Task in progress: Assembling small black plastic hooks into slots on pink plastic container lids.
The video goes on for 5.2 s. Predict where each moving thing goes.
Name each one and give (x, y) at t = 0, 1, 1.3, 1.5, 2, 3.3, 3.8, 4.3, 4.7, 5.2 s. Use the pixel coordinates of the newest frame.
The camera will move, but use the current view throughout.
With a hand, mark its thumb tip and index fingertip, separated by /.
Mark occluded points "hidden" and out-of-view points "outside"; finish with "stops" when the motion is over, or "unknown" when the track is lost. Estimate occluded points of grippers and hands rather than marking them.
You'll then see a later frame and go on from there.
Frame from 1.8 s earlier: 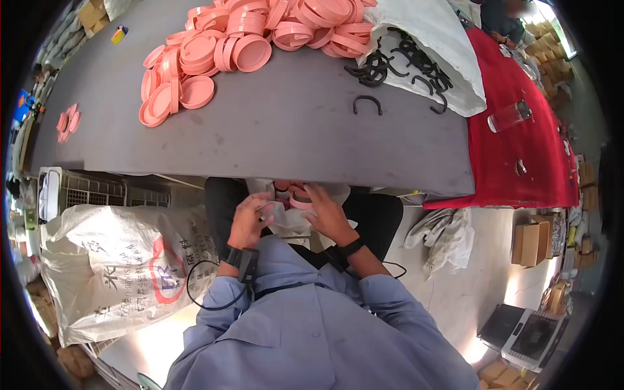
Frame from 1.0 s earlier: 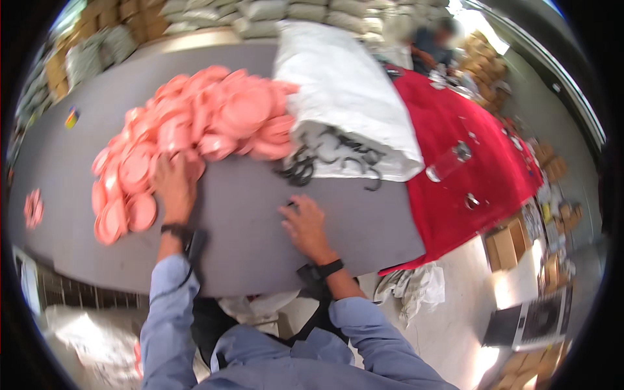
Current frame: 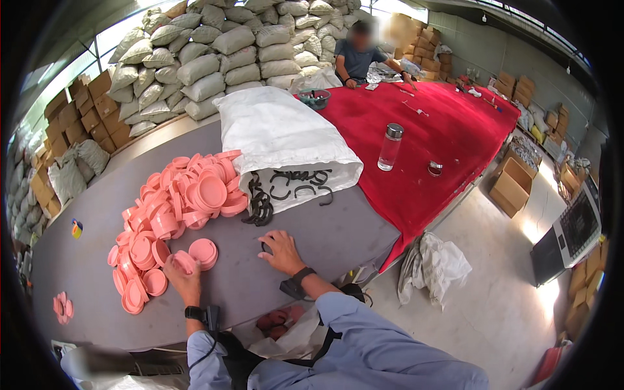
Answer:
pink plastic lid: (182, 262) (213, 297) (209, 296) (212, 297) (236, 295) (250, 316) (236, 315) (234, 315) (237, 331) (264, 346)
black plastic hook: (264, 245) (273, 239) (275, 247) (274, 251) (264, 271) (252, 294) (246, 303) (244, 324) (230, 317) (262, 336)
left hand: (197, 264)/(174, 255) (213, 302)/(197, 287) (200, 297)/(194, 287) (201, 296)/(195, 285) (227, 290)/(220, 274) (246, 308)/(241, 297) (225, 306)/(226, 297) (225, 304)/(227, 298) (229, 327)/(225, 317) (259, 345)/(257, 336)
right hand: (262, 255)/(261, 241) (278, 236)/(277, 235) (283, 245)/(278, 243) (284, 246)/(279, 244) (263, 268)/(255, 263) (260, 296)/(252, 290) (247, 318)/(239, 310) (245, 330)/(246, 328) (253, 327)/(248, 314) (274, 346)/(271, 335)

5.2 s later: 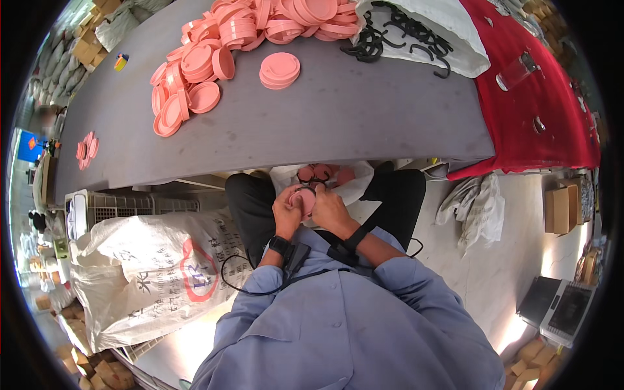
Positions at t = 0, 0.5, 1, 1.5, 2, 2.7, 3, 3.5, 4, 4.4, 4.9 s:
pink plastic lid: (303, 202) (315, 184) hidden hidden hidden hidden hidden hidden hidden hidden hidden
pink plastic lid: (280, 68) (280, 68) (280, 68) (300, 70) (288, 121) (295, 136) (303, 143) (310, 148) (320, 154) (327, 157) (327, 171)
black plastic hook: hidden hidden hidden (356, 59) (387, 85) (384, 88) (391, 90) (390, 86) (376, 103) (362, 119) (339, 146)
black plastic hook: hidden hidden hidden hidden (363, 91) (370, 94) (374, 94) (378, 97) (385, 93) stops
left hand: (298, 198)/(300, 187) (303, 192)/(306, 170) (273, 92)/(272, 100) (296, 77)/(288, 55) (286, 119)/(277, 104) (284, 127)/(282, 116) (293, 133)/(290, 122) (300, 136)/(299, 124) (312, 142)/(311, 124) (324, 148)/(320, 127) (328, 154)/(334, 141)
right hand: (316, 205)/(319, 191) (313, 203)/(311, 184) (353, 166)/(341, 151) (358, 84)/(358, 70) (372, 89)/(375, 86) (384, 93)/(380, 94) (385, 93)/(384, 97) (381, 81)/(401, 88) (392, 94)/(402, 79) (377, 109)/(369, 104) (338, 152)/(334, 121)

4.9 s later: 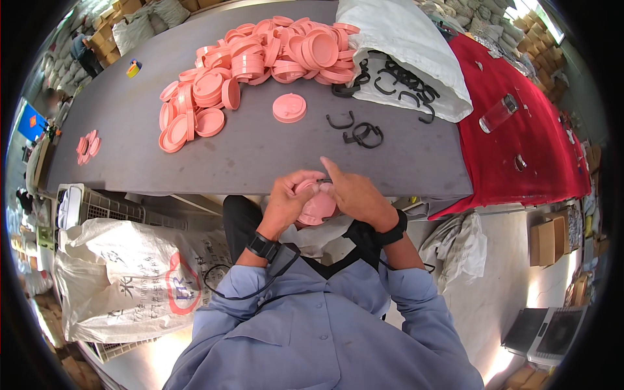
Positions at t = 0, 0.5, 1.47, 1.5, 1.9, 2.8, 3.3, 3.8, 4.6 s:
pink plastic lid: (315, 202) (303, 193) (287, 221) (287, 224) (285, 233) (297, 219) hidden hidden hidden
pink plastic lid: (289, 107) (289, 107) (289, 107) (289, 107) (289, 107) (289, 107) (289, 107) (291, 109) (323, 161)
black plastic hook: (327, 181) (327, 183) (298, 202) (303, 211) (292, 225) (291, 216) hidden hidden hidden
black plastic hook: (372, 136) (372, 136) (372, 136) (372, 136) (372, 136) (372, 136) (372, 136) (372, 145) (351, 164)
left hand: (317, 187)/(323, 177) (297, 172)/(305, 165) (282, 213)/(281, 203) (284, 217)/(281, 206) (282, 232)/(282, 220) (289, 224)/(295, 209) (272, 200)/(275, 208) (290, 111)/(265, 104) (322, 161)/(320, 131)
right hand: (326, 186)/(325, 159) (327, 201)/(326, 182) (301, 227)/(302, 212) (300, 230)/(300, 216) (301, 240)/(299, 234) (303, 237)/(299, 220) (330, 235)/(329, 226) (368, 152)/(373, 142) (340, 164)/(339, 164)

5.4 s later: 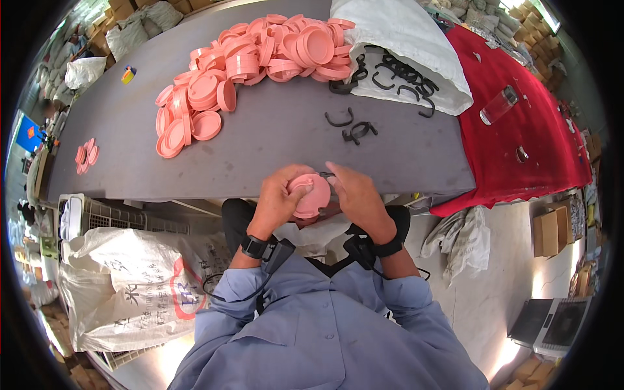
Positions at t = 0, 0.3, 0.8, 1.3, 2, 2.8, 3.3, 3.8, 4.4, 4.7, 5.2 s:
pink plastic lid: (309, 195) (313, 203) (300, 202) (298, 207) (290, 221) (289, 232) (304, 210) hidden hidden hidden hidden
pink plastic lid: hidden hidden hidden hidden hidden hidden hidden hidden (225, 125) (246, 147) (276, 159)
black plastic hook: (328, 176) (321, 184) (322, 192) (305, 223) (296, 231) (295, 236) (303, 212) hidden hidden hidden hidden
black plastic hook: (352, 136) (352, 136) (352, 136) (352, 136) (352, 136) (352, 136) (352, 136) (353, 136) (361, 111) (371, 123) (345, 144)
left hand: (308, 187)/(309, 171) (313, 192)/(314, 178) (297, 186)/(300, 180) (302, 188)/(304, 184) (289, 200)/(290, 198) (291, 236)/(294, 218) (280, 212)/(276, 211) (214, 134)/(199, 119) (214, 127)/(216, 132) (225, 139)/(233, 144) (275, 154)/(270, 136)
right hand: (334, 184)/(330, 167) (327, 189)/(325, 174) (318, 213)/(317, 202) (312, 226)/(311, 221) (301, 233)/(303, 228) (297, 247)/(296, 226) (315, 235)/(316, 209) (352, 153)/(351, 132) (360, 124)/(360, 118) (368, 125)/(370, 115) (342, 144)/(339, 134)

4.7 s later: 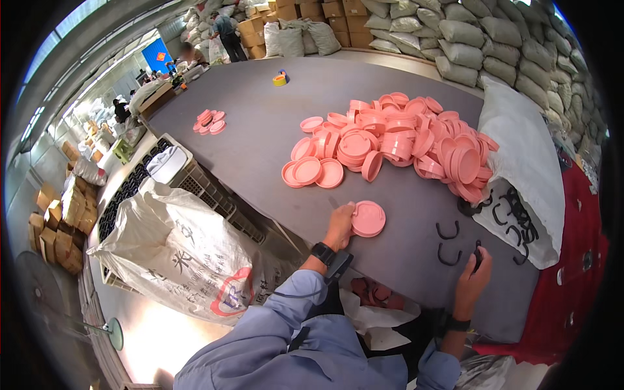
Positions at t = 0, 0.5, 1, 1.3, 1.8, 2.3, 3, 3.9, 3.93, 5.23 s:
pink plastic lid: (368, 218) (389, 246) (396, 271) (389, 271) (387, 290) (400, 256) (372, 264) (366, 277) (365, 276) (364, 285)
black plastic hook: (478, 255) (451, 267) (420, 278) (419, 277) (411, 281) (418, 273) (414, 258) (381, 260) (383, 277) (378, 276)
left hand: (354, 202)/(358, 209) (391, 242)/(394, 224) (400, 262)/(402, 252) (391, 258)/(393, 251) (398, 276)/(401, 267) (394, 266)/(390, 246) (368, 253)/(366, 242) (370, 260)/(373, 253) (368, 257)/(371, 251) (364, 269)/(362, 264)
right hand: (475, 256)/(481, 248) (449, 266)/(451, 256) (420, 270)/(416, 268) (419, 273)/(414, 270) (407, 280)/(406, 270) (416, 268)/(413, 263) (415, 261)/(410, 252) (389, 285)/(387, 274) (386, 288)/(383, 279) (374, 301)/(379, 297)

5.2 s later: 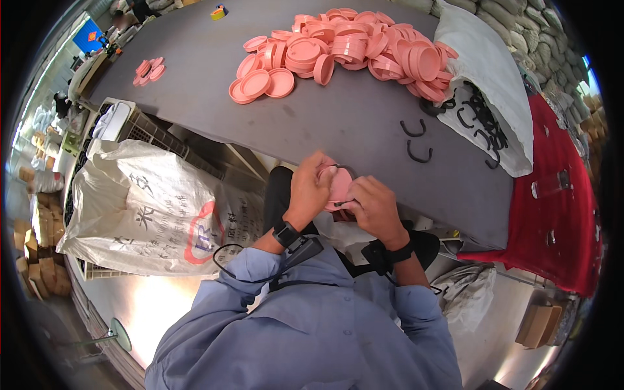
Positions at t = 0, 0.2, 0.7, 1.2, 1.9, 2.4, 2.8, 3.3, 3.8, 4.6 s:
pink plastic lid: (336, 187) (328, 192) (322, 209) (350, 202) hidden hidden hidden hidden hidden hidden
pink plastic lid: (255, 83) (255, 83) (255, 83) (255, 83) (254, 85) (297, 102) (355, 170) (356, 181) (344, 175) (344, 183)
black plastic hook: (349, 175) (350, 191) (324, 212) (348, 201) hidden hidden hidden hidden hidden hidden
black plastic hook: (419, 156) (419, 156) (419, 156) (419, 156) (415, 153) (410, 158) (382, 169) (369, 162) (355, 188) (345, 198)
left hand: (333, 169)/(330, 165) (327, 179)/(324, 170) (323, 207)/(327, 194) (328, 196)/(322, 193) (262, 102)/(252, 85) (282, 103)/(283, 102) (354, 172)/(352, 149) (362, 174)/(361, 156) (344, 157)/(349, 152) (339, 163)/(344, 160)
right hand: (351, 203)/(355, 197) (338, 209)/(349, 188) (323, 229)/(330, 202) (351, 225)/(362, 199) (406, 164)/(414, 153) (419, 156)/(422, 151) (392, 157)/(387, 150) (375, 165)/(372, 159) (361, 192)/(361, 183) (352, 200)/(356, 196)

